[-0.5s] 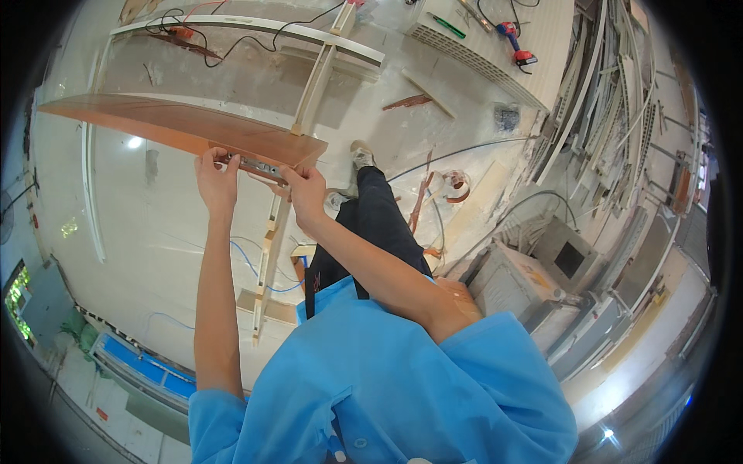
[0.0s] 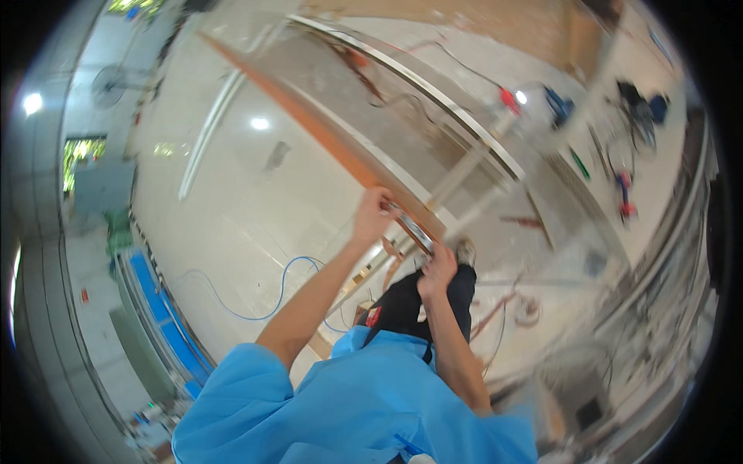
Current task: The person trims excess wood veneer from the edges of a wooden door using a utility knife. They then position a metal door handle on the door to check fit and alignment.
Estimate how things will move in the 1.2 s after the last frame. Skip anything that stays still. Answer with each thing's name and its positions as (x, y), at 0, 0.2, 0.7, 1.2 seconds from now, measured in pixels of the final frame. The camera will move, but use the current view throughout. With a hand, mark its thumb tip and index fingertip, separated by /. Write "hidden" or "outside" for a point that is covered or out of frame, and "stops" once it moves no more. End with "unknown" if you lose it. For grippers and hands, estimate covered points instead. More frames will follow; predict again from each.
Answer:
metal door lock body: (411, 229) (418, 227) (415, 219) (365, 201)
left hand: (397, 212)/(388, 197) (405, 210)/(394, 197) (405, 209)/(397, 206) (348, 185)/(367, 193)
right hand: (434, 242)/(433, 246) (441, 241)/(441, 246) (427, 234)/(426, 239) (372, 239)/(385, 244)

